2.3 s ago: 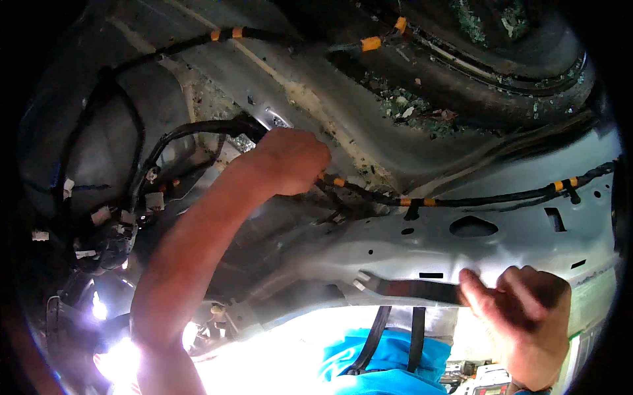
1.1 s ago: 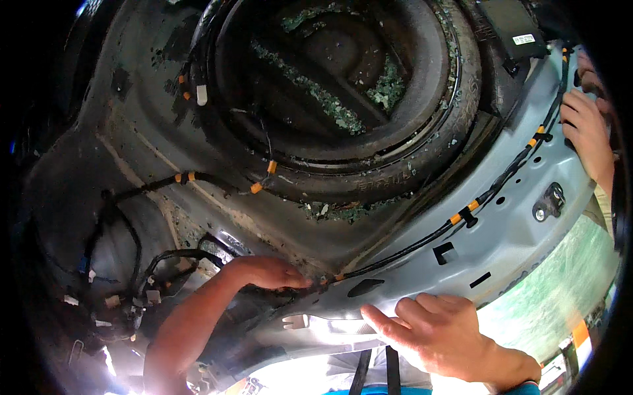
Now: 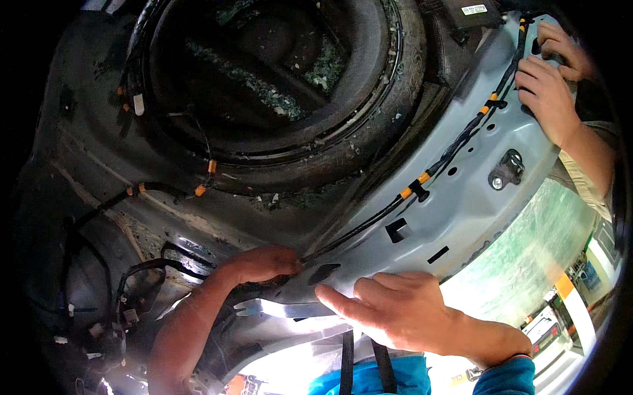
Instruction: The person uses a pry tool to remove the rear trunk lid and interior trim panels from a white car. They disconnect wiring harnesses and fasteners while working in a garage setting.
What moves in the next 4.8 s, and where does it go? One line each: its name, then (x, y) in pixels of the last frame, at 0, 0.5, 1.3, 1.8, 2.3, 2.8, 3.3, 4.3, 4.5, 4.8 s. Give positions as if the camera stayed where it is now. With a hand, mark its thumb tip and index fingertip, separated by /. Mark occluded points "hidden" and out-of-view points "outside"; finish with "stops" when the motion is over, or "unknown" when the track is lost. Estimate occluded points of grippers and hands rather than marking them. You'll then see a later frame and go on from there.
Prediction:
metal forked pry tool: (321, 310) (321, 313) (321, 311) (322, 312) (334, 305) (337, 306) (350, 247) (275, 250) (265, 255) (289, 268)
black wiring harness with orange tape: (302, 261) (300, 259) (311, 249) (312, 240) (314, 254) (307, 261) (309, 255) (316, 261) stops
left hand: (300, 270)/(296, 269) (298, 268)/(292, 266) (302, 266)/(308, 256) (317, 253)/(313, 246) (314, 264)/(310, 263) (304, 269)/(301, 267) (306, 267)/(308, 263) (315, 269)/(312, 269) (313, 270)/(311, 271) (309, 269)/(307, 268)
right hand: (357, 314)/(324, 289) (360, 316)/(332, 292) (358, 317)/(328, 290) (364, 316)/(331, 290) (358, 315)/(336, 290) (364, 313)/(339, 283) (395, 249)/(366, 230) (288, 236)/(292, 231) (284, 251)/(286, 243) (333, 273)/(325, 256)

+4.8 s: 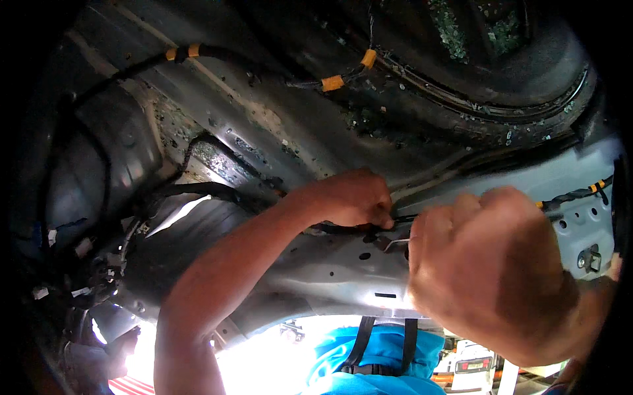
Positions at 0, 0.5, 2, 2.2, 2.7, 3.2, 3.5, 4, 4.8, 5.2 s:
metal forked pry tool: (405, 240) (423, 229) (442, 235) (424, 232) (413, 245) (425, 255) (449, 227) (410, 224) (404, 217) (412, 241)
right hand: (462, 271)/(462, 250) (463, 231)/(463, 221) (477, 254)/(469, 227) (461, 242)/(464, 228) (445, 262)/(455, 256) (453, 279)/(453, 244) (475, 255)/(472, 224) (438, 229)/(442, 210) (441, 213)/(444, 199) (447, 266)/(450, 237)

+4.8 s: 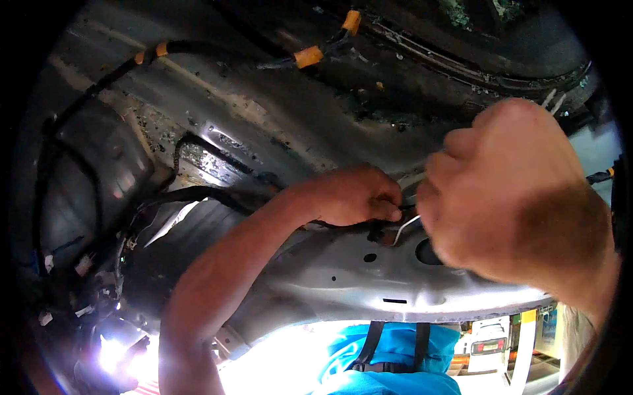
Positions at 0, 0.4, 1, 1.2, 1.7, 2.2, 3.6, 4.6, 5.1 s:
metal forked pry tool: (413, 218) (422, 245) (482, 310) (520, 305) (597, 256) (610, 238) (596, 246) (601, 256) (601, 213)
black wiring harness with orange tape: (402, 209) (402, 207) (387, 180) (387, 173) (382, 174) (382, 173) (378, 157) (380, 165) (381, 156)
left hand: (395, 218)/(390, 213) (398, 216)/(390, 210) (409, 204)/(396, 181) (459, 199)/(445, 180) (533, 198)/(548, 181) (535, 199)/(549, 193) (529, 185)/(541, 174) (534, 198)/(540, 182) (532, 188)/(541, 178)
right hand: (458, 214)/(461, 197) (462, 274)/(466, 242) (511, 325)/(509, 298) (536, 318)/(542, 290) unknown

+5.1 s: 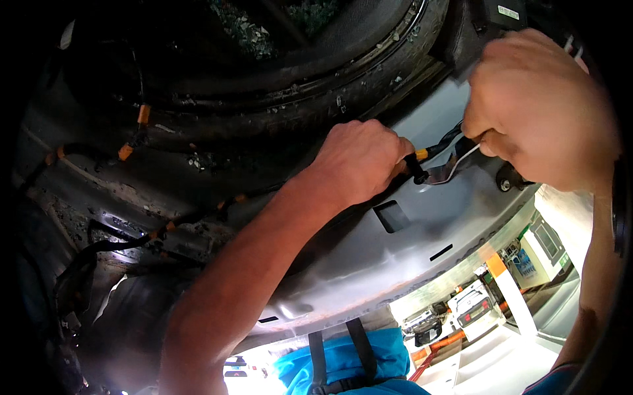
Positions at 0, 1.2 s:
metal forked pry tool: (469, 148) (455, 237)
black wiring harness with orange tape: (230, 201) (191, 165)
left hand: (390, 168)/(400, 155) (371, 113)/(375, 94)
right hand: (504, 137)/(500, 138) (469, 264)/(471, 223)

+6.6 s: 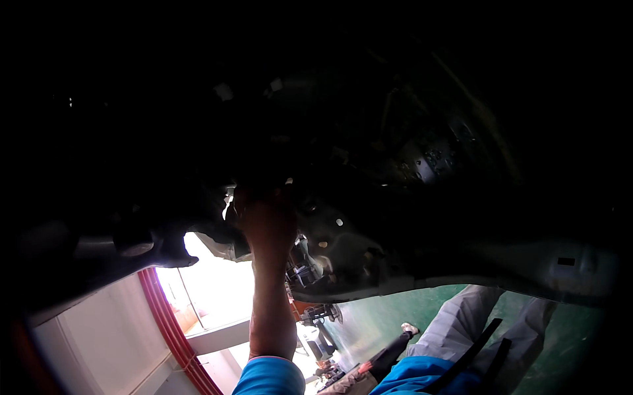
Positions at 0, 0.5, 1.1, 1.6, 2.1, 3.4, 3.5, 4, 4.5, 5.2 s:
left hand: (285, 189)/(278, 186) (292, 187)/(287, 183) (301, 171)/(288, 158) (297, 168)/(286, 152) (315, 170)/(293, 150) (304, 149)/(294, 135) (311, 148)/(299, 134) (313, 150)/(308, 130) (311, 159)/(304, 139) (362, 119)/(360, 99)

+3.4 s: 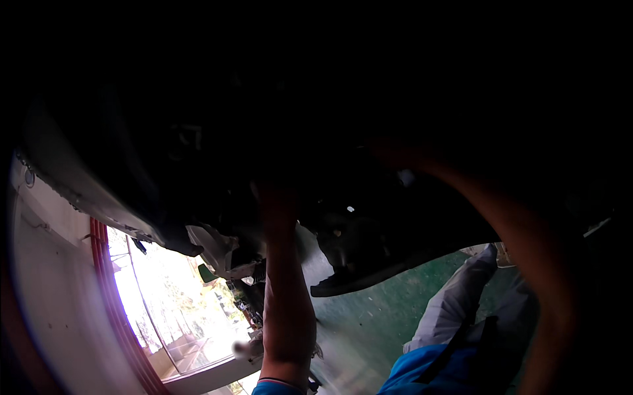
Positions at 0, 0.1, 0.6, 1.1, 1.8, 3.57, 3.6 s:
left hand: (291, 160)/(281, 149) (295, 159)/(285, 149) (294, 165)/(289, 148) (295, 170)/(288, 153) (339, 132)/(336, 117) (353, 135)/(345, 119) (358, 135)/(351, 119)
right hand: (360, 139)/(364, 133) (369, 144)/(373, 137) (348, 128)/(350, 128) (371, 141)/(378, 133) (355, 129)/(358, 120) (565, 138)/(563, 131) (574, 142)/(572, 134)

